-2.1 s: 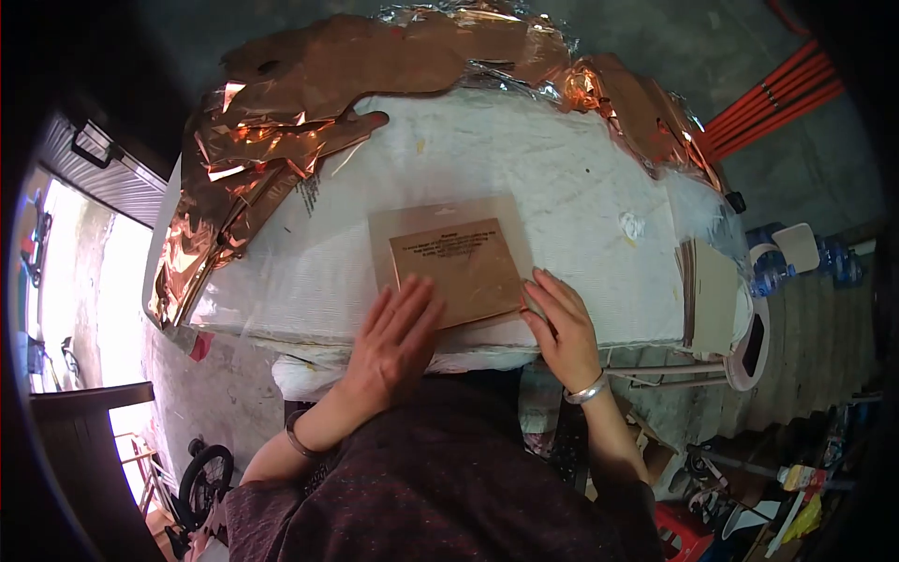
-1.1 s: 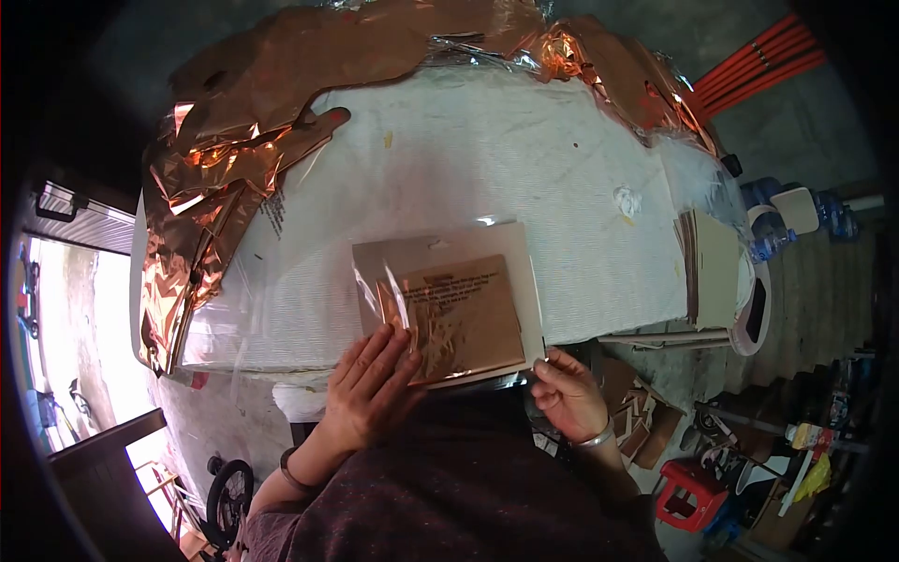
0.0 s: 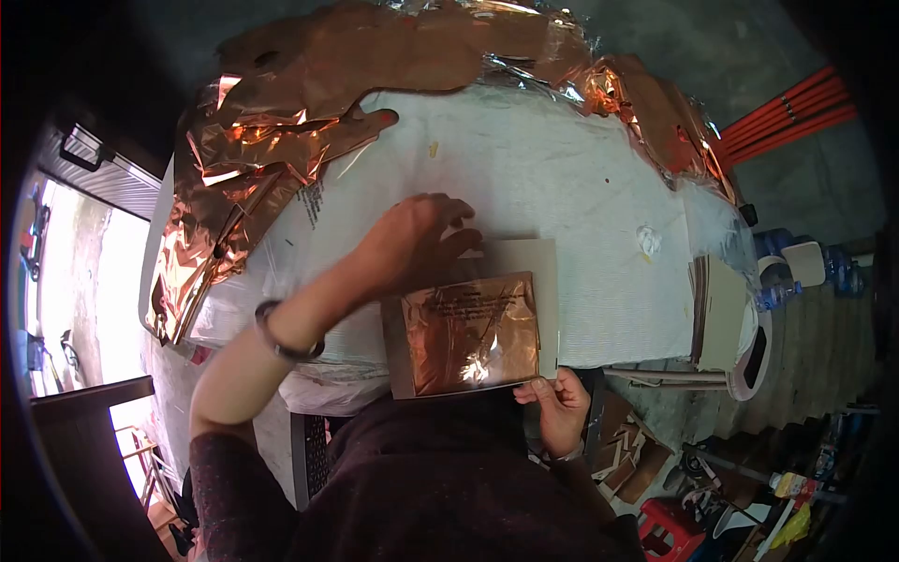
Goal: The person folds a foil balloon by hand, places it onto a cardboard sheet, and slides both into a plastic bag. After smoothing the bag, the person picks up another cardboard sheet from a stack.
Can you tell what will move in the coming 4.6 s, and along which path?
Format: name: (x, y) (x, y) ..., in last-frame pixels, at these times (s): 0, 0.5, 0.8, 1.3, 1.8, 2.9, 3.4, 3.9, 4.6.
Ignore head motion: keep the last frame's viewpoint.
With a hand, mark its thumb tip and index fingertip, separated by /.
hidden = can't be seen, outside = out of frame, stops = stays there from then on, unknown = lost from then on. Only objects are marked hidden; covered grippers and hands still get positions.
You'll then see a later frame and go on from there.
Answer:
clear plastic bag with copper foil balloon and cardboard sheet: (471, 323) (465, 323) (460, 324) (461, 320) (462, 320) (464, 318) (492, 311) (483, 321) (475, 322)
left hand: (468, 228)/(470, 196) (484, 240)/(479, 248) (486, 239)/(484, 248) (457, 244)/(454, 250) (461, 246)/(459, 252) (459, 225)/(449, 238) (414, 198)/(427, 210) (408, 392)/(412, 389) (407, 390)/(409, 381)

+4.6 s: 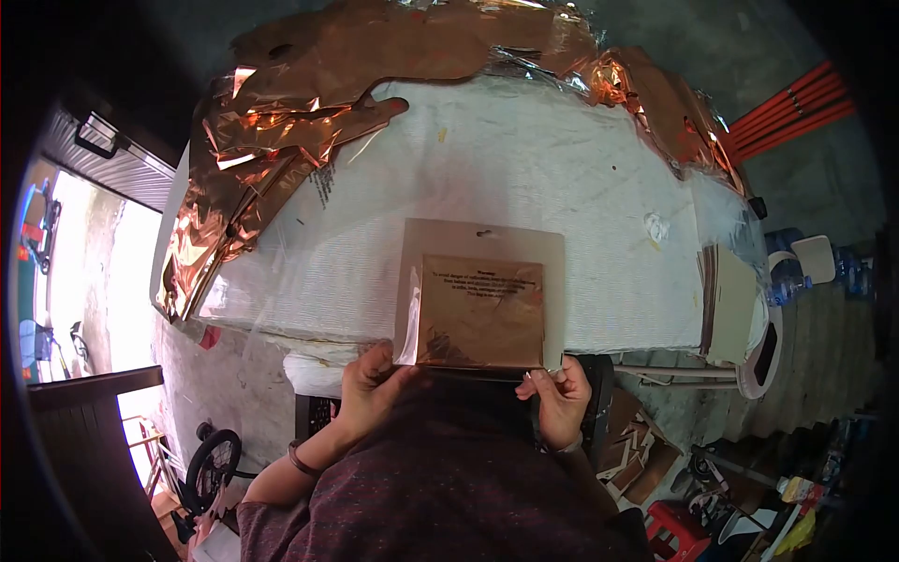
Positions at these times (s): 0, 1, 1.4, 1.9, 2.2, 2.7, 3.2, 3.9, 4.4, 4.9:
clear plastic bag with copper foil balloon and cardboard sheet: (482, 302) (514, 235) (514, 233) (507, 234) (500, 236) stops
left hand: (412, 369)/(414, 360) (504, 304)/(531, 278) (496, 300)/(522, 275) (499, 296)/(521, 269) (507, 292)/(530, 268) (513, 292)/(519, 272) (510, 294)/(515, 275) (510, 291)/(521, 267) (527, 289)/(547, 242) (528, 289)/(550, 243)
right hand: (536, 370)/(539, 360) (595, 288)/(590, 289) (732, 230)/(733, 226) (744, 240)/(744, 243) (703, 282)/(699, 269) (585, 296)/(587, 283) (581, 280)/(588, 278) (582, 289)/(580, 271) (588, 285)/(578, 267) (595, 306)/(588, 288)

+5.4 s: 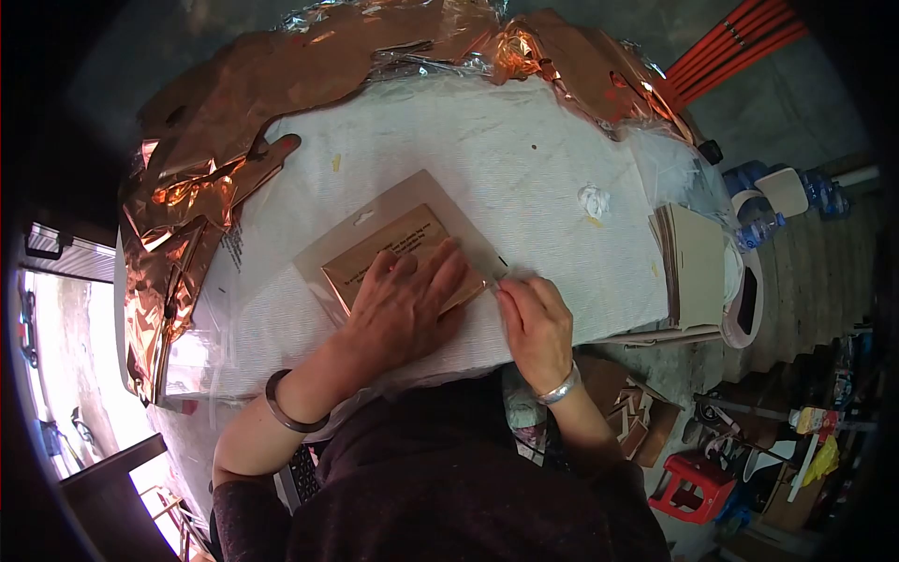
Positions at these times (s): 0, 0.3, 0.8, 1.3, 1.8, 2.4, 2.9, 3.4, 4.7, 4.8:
left hand: (451, 310)/(460, 258) (447, 309)/(453, 255) (452, 311)/(453, 253) (453, 310)/(453, 256) (455, 306)/(460, 270) (454, 304)/(472, 271) (457, 306)/(473, 269) (451, 305)/(466, 274) (430, 305)/(436, 232) (430, 304)/(438, 234)
right hand: (508, 294)/(508, 283) (497, 285)/(499, 275) (498, 290)/(497, 282) (515, 306)/(516, 299) (526, 295)/(529, 287) (501, 299)/(506, 270) (489, 307)/(494, 266) (480, 295)/(481, 256) (461, 291)/(473, 237) (460, 293)/(472, 239)

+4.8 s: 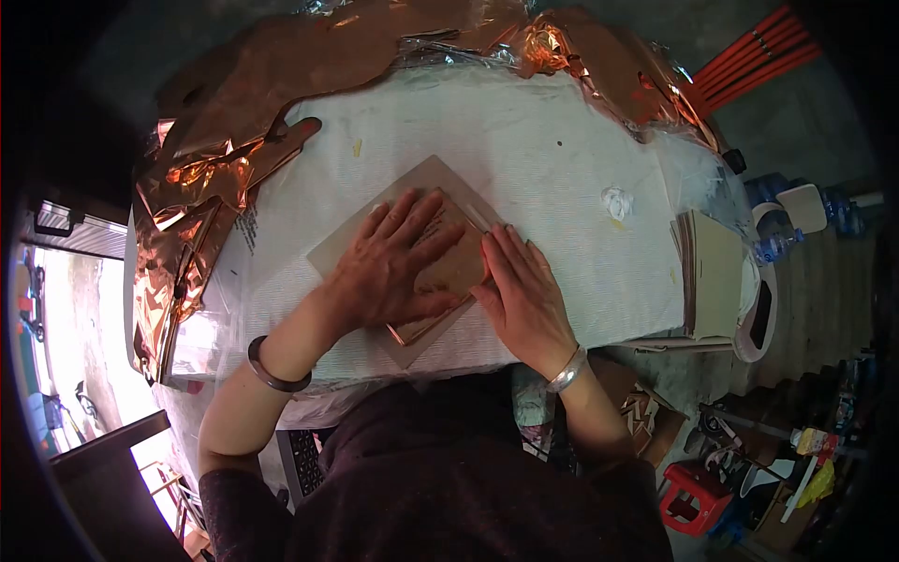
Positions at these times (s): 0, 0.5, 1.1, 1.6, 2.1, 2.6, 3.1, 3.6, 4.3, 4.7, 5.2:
clear plastic bag with copper foil balloon and cardboard sheet: (419, 259) (430, 265) (428, 265) (433, 265) (433, 262) (429, 262) (430, 263) (430, 265) (441, 301) stops
left hand: (447, 298)/(458, 226) (444, 310)/(466, 237) (450, 309)/(469, 237) (441, 303)/(471, 233) (476, 316)/(510, 291) (474, 313)/(505, 290) (467, 309)/(503, 288) (432, 391)/(443, 317) (402, 387)/(402, 374) stops
right hand: (478, 288)/(493, 233) (515, 243)/(507, 214) (500, 229)/(489, 212) (549, 341)/(539, 316) (557, 299)/(550, 296) (535, 306)/(538, 301) (549, 459)/(551, 456) (556, 364)/(563, 301) (534, 361)/(542, 343) (524, 367)/(521, 345) (543, 345)/(546, 333)

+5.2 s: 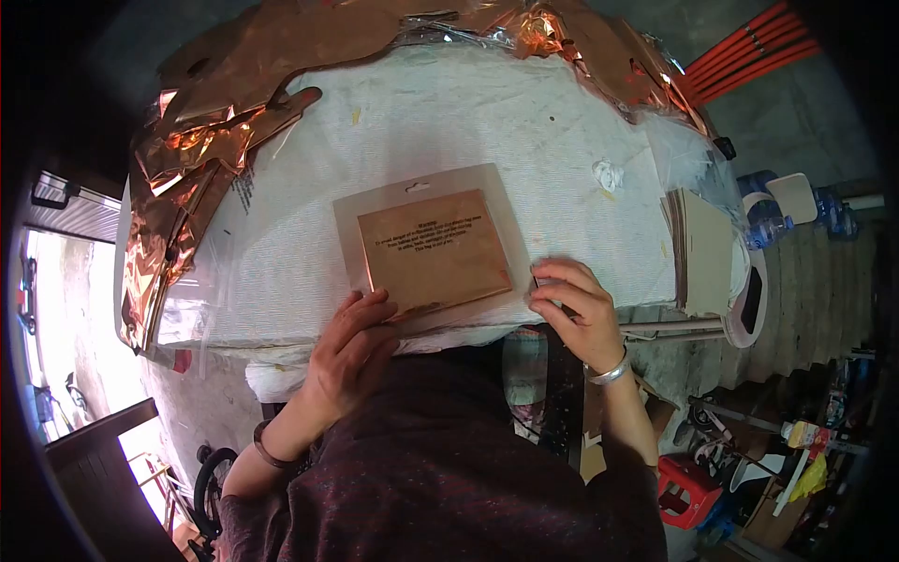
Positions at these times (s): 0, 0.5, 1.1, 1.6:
left hand: (390, 344)/(391, 329) (380, 323)/(379, 316) (404, 337)/(420, 295) (391, 351)/(415, 314)
right hand: (536, 306)/(539, 293) (528, 268)/(542, 273) (466, 335)/(470, 276) (553, 271)/(566, 230)

